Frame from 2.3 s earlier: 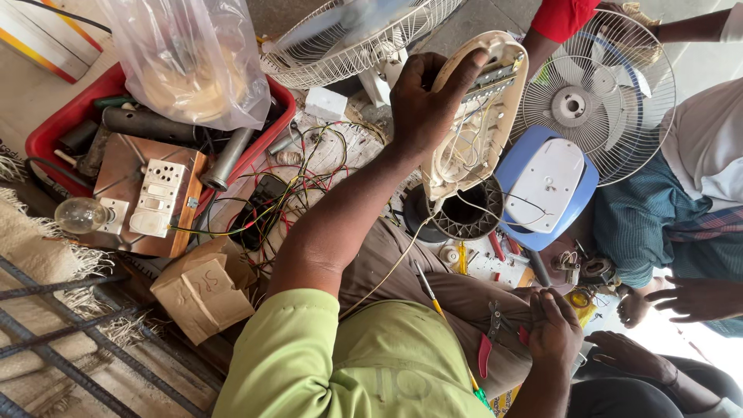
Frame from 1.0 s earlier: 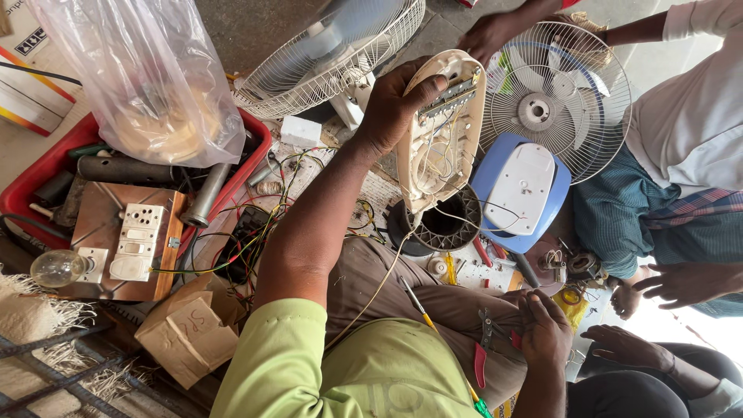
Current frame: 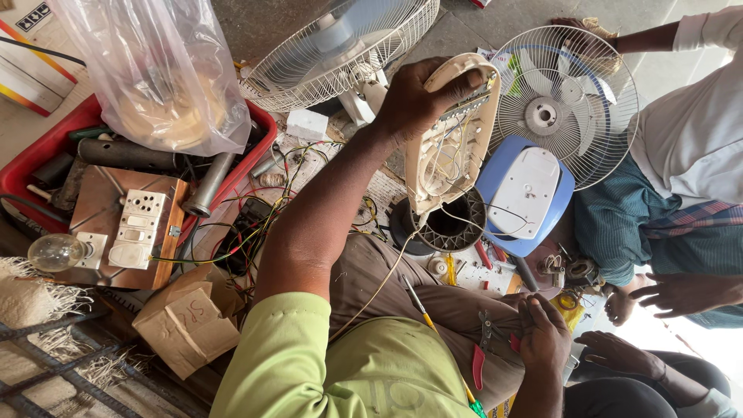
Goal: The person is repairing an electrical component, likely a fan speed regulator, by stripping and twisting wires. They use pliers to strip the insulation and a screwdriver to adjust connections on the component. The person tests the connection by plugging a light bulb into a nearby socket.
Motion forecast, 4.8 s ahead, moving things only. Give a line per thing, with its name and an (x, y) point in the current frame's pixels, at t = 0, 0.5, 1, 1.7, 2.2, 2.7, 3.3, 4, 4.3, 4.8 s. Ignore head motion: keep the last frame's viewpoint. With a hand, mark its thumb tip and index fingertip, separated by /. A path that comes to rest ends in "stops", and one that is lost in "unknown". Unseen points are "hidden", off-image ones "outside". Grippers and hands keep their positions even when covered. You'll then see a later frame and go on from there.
left hand: (473, 85)/(471, 75) (466, 80)/(460, 73) (458, 80)/(453, 70) (466, 75)/(433, 88) (455, 73)/(431, 97) (456, 75)/(440, 96) (453, 69)/(438, 87) (452, 68)/(435, 89) (451, 69)/(436, 84) (452, 68)/(418, 85)

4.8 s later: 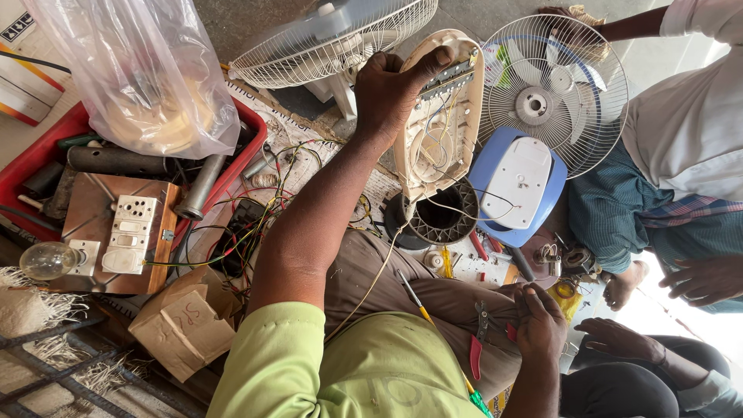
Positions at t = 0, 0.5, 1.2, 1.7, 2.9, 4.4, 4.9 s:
white table fan with open base: (352, 78) (351, 79) (350, 81) (350, 82) (406, 87) (453, 76) (469, 71)
left hand: (441, 64)/(407, 81) (440, 64)/(412, 83) (439, 68)/(411, 87) (444, 71)/(417, 86) (486, 119)/(487, 118) (520, 127)/(493, 121) (523, 124)/(513, 115)
right hand: (533, 292)/(531, 285) (533, 294)/(532, 287) (535, 296)/(533, 289) (535, 297)/(533, 290) (532, 298)/(531, 292) (528, 122)/(506, 110) (532, 129)/(509, 130)

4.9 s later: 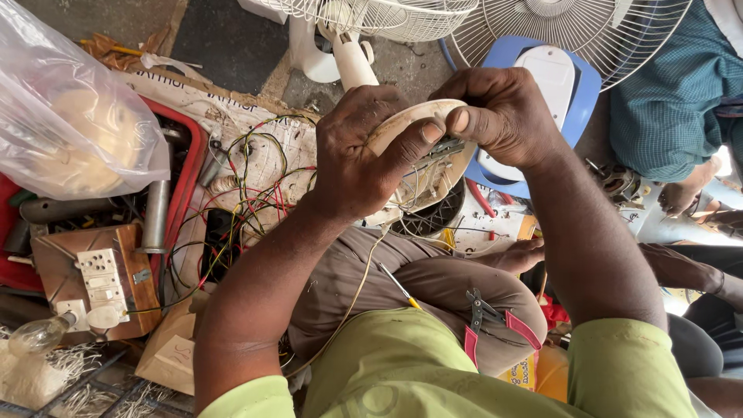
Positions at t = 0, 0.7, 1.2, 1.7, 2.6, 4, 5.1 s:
white table fan with open base: (355, 67) (338, 82) (332, 84) (336, 84) (336, 83) (332, 78) (379, 70)
left hand: (432, 133)/(422, 117) (423, 129)/(422, 118) (414, 125)/(414, 115) (418, 127)/(417, 125) (419, 126)/(418, 126) (405, 124)/(404, 123) (336, 111)/(351, 94)
right hand: (457, 123)/(443, 113) (501, 96)/(472, 74) (525, 196)/(519, 197) (473, 229)/(472, 232) (464, 233)/(465, 241) (466, 230)/(467, 236) (461, 230)/(463, 233)

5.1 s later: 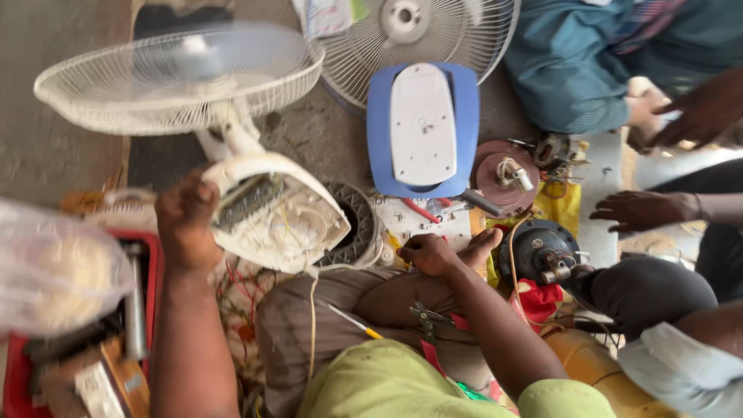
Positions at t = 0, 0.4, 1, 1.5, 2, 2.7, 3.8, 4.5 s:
white table fan with open base: (241, 139) (276, 126) (243, 133) (234, 145) (215, 149) (210, 152) stops
left hand: (203, 186)/(227, 165) (231, 165)/(239, 176) (232, 176)/(248, 160) (226, 181)/(242, 171) (237, 156)/(250, 178) (259, 155)/(251, 170) (260, 154)/(247, 189) (243, 146)/(240, 189)
right hand: (402, 252)/(408, 254) (412, 254)/(417, 255) (405, 244)/(408, 250) (406, 247)/(414, 246) (402, 242)/(408, 239) stops

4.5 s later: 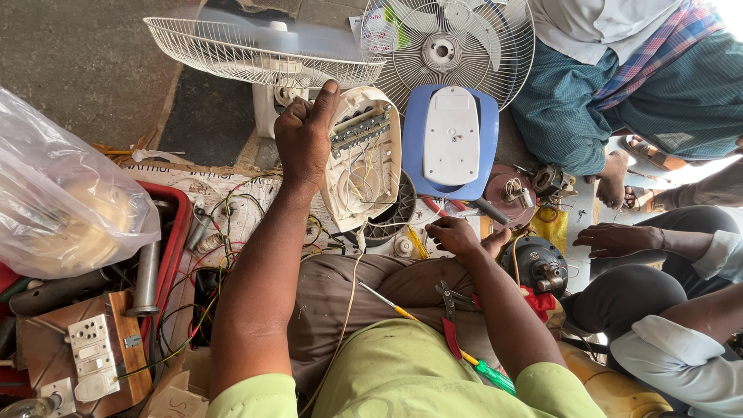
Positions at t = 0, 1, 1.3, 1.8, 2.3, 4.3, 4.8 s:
left hand: (329, 89)/(315, 129) (346, 105)/(329, 128) stops

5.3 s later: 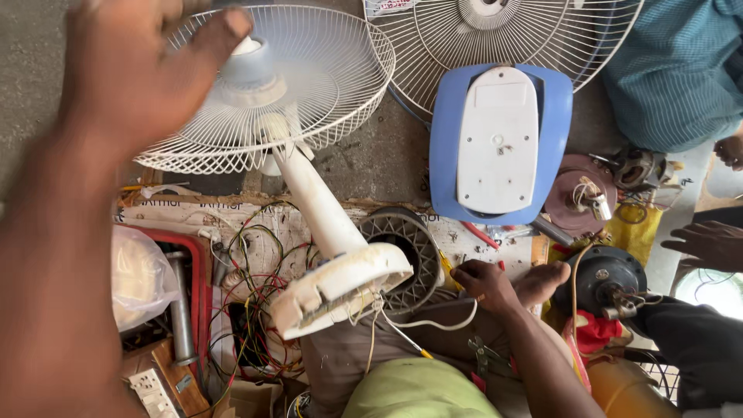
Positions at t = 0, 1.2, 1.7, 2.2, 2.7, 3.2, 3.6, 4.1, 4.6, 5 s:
white table fan with open base: (300, 176) (270, 208) (268, 211) (268, 209) stops
left hand: (228, 48)/(215, 26) (299, 191)/(298, 226) (302, 199)/(296, 231) (311, 202)/(304, 227) (314, 194)/(299, 232) (311, 198)/(297, 233) (309, 197)/(295, 236) (309, 193)/(296, 233) (303, 193)/(293, 237) (303, 194)/(290, 235)

